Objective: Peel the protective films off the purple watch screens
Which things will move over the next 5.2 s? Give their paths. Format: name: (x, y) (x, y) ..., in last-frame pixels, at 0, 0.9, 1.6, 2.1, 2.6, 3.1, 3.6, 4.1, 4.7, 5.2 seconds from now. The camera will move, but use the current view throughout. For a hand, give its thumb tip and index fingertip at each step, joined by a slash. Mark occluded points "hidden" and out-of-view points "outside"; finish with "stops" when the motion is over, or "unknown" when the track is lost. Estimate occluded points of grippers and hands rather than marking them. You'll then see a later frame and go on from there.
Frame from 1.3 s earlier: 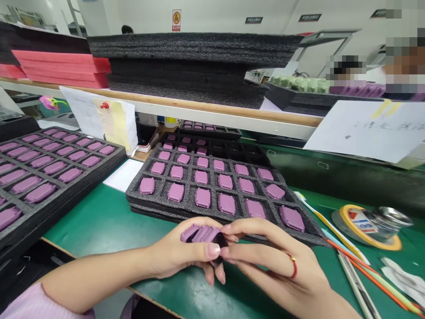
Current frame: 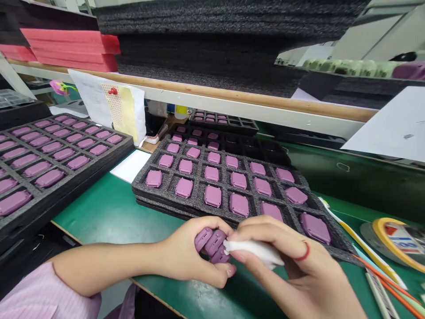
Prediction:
purple smartwatch body: (222, 253) (223, 255) (222, 257) (222, 255) (225, 259) (231, 268) (224, 250) (227, 257) (235, 252) (235, 247)
purple smartwatch body: (214, 243) (218, 249) (217, 250) (217, 249) (219, 250) (218, 255) (212, 249) (213, 255) (221, 250) (222, 241)
purple smartwatch body: (203, 238) (212, 242) (211, 244) (212, 243) (212, 244) (203, 256) (199, 249) (199, 256) (207, 251) (208, 235)
folded white wiping cloth: (254, 253) (241, 260) (245, 256) (243, 259) (254, 257) (265, 260) (258, 261) stops
left hand: (233, 281)/(230, 247) (227, 285)/(226, 258) (229, 284)/(228, 259) (230, 283)/(228, 258) (232, 281)/(231, 255) outside/(245, 257) (236, 270)/(228, 236) (249, 295)/(244, 247) (241, 287)/(248, 233) (254, 294)/(244, 235)
right hand: (238, 244)/(235, 242) (238, 258)/(231, 257) (238, 252)/(233, 254) (236, 254)/(230, 254) (245, 249)/(239, 249) (260, 255)/(252, 246) (219, 229)/(198, 209) (264, 213)/(218, 189) (200, 267)/(222, 185) (209, 251)/(232, 191)

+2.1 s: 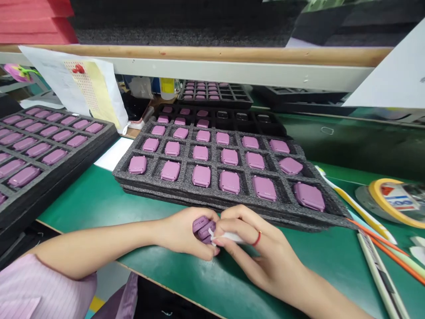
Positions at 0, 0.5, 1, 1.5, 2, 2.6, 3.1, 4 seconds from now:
purple smartwatch body: (210, 235) (213, 239) (211, 250) (201, 234) (205, 241) (209, 234) (209, 228) (208, 233)
purple smartwatch body: (205, 229) (206, 231) (200, 237) (192, 232) (192, 238) (200, 232) (202, 223) (201, 231)
purple smartwatch body: (200, 224) (200, 225) (185, 240) (179, 234) (178, 241) (185, 235) (187, 218) (186, 233)
folded white wiping cloth: (228, 237) (239, 234) (252, 235) (243, 242) stops
left hand: (218, 261)/(216, 237) (220, 259)/(219, 234) (230, 318)/(227, 236) (220, 249)/(211, 216) (231, 274)/(223, 227) (218, 269)/(226, 212) (231, 275)/(227, 214) (224, 263)/(231, 216)
right hand: (222, 233)/(215, 234) (231, 227)/(224, 228) (246, 231)/(239, 223) (195, 211)/(175, 192) (242, 188)/(200, 169) (182, 251)/(201, 163) (192, 234)/(208, 168) (257, 217)/(235, 176)

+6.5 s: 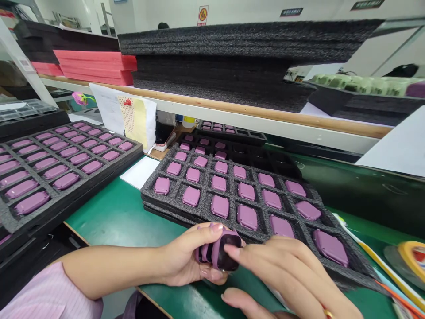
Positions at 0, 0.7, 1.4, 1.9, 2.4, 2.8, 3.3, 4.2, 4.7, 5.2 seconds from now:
purple smartwatch body: (229, 252) (312, 215) (278, 227) stops
purple smartwatch body: (215, 250) (209, 241) (222, 250) (223, 247) (223, 246) (225, 247) (227, 253) (231, 258) (284, 225) (281, 233)
purple smartwatch body: (204, 250) (197, 244) (202, 252) (201, 250) (203, 250) (203, 249) (203, 254) (205, 256) (209, 240) (222, 258)
clear protective screen film: hidden hidden (223, 248) (252, 228) (226, 243) (227, 244) (285, 221) hidden hidden hidden
left hand: (224, 222)/(237, 249) (220, 216)/(224, 237) (218, 211)/(234, 250) (217, 210)/(239, 243) (218, 212)/(235, 238) (219, 211)/(234, 245) (218, 212)/(246, 243) (223, 221)/(230, 246) (248, 263)/(225, 244) (230, 220)/(246, 261)
right hand: (224, 281)/(223, 249) (298, 223)/(301, 202) (225, 262)/(232, 260) (271, 253)/(266, 257) (232, 275)/(227, 261) (240, 244)/(241, 255) (302, 248)/(309, 242) (224, 261)/(226, 230) (274, 234)/(279, 209) (267, 253)/(275, 219)

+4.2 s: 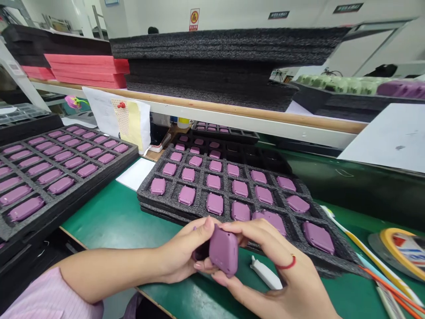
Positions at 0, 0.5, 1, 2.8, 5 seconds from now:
purple smartwatch body: (224, 251) (273, 218) (270, 225) (269, 222) hidden
purple smartwatch body: (201, 252) (204, 236) (218, 253) (221, 245) hidden
left hand: (216, 217)/(224, 241) (240, 255)/(220, 240) (223, 216)/(240, 254) (217, 216)/(231, 242) unknown
right hand: (219, 256)/(220, 226) (265, 227)/(268, 203) (258, 246)/(264, 213) (223, 272)/(219, 248) (250, 155)/(250, 150)

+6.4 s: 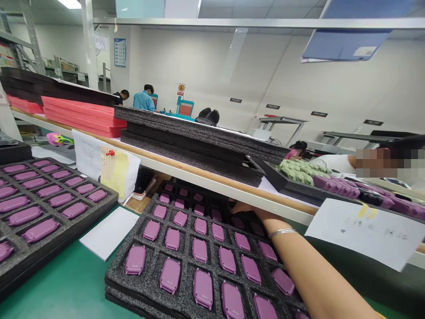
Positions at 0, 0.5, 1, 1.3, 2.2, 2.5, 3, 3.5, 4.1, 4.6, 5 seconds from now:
stack of three purple smartwatch bodies: hidden hidden (216, 242) outside outside outside outside outside outside outside outside

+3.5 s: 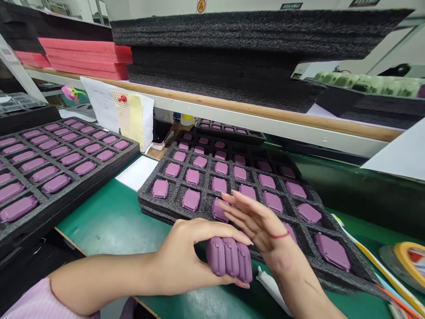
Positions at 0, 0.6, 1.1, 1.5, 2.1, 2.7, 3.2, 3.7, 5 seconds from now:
stack of three purple smartwatch bodies: (230, 259) (237, 251) (229, 247) (230, 249) (225, 245) (228, 248) (228, 249) (222, 251) (229, 269)
left hand: (252, 283)/(250, 245) (257, 308)/(236, 213) (251, 273)/(237, 240) (260, 298)/(242, 236) (253, 280)/(239, 236) (258, 305)/(240, 239) (248, 270)/(240, 236) (247, 273)/(241, 239) (250, 295)/(257, 255)
right hand: (271, 262)/(237, 197) (217, 263)/(252, 192) (214, 251)/(238, 194) (211, 255)/(240, 190) (212, 251)/(233, 192) (207, 258)/(232, 189) (210, 255)/(236, 194) (209, 257)/(236, 200) (293, 248)/(266, 189)

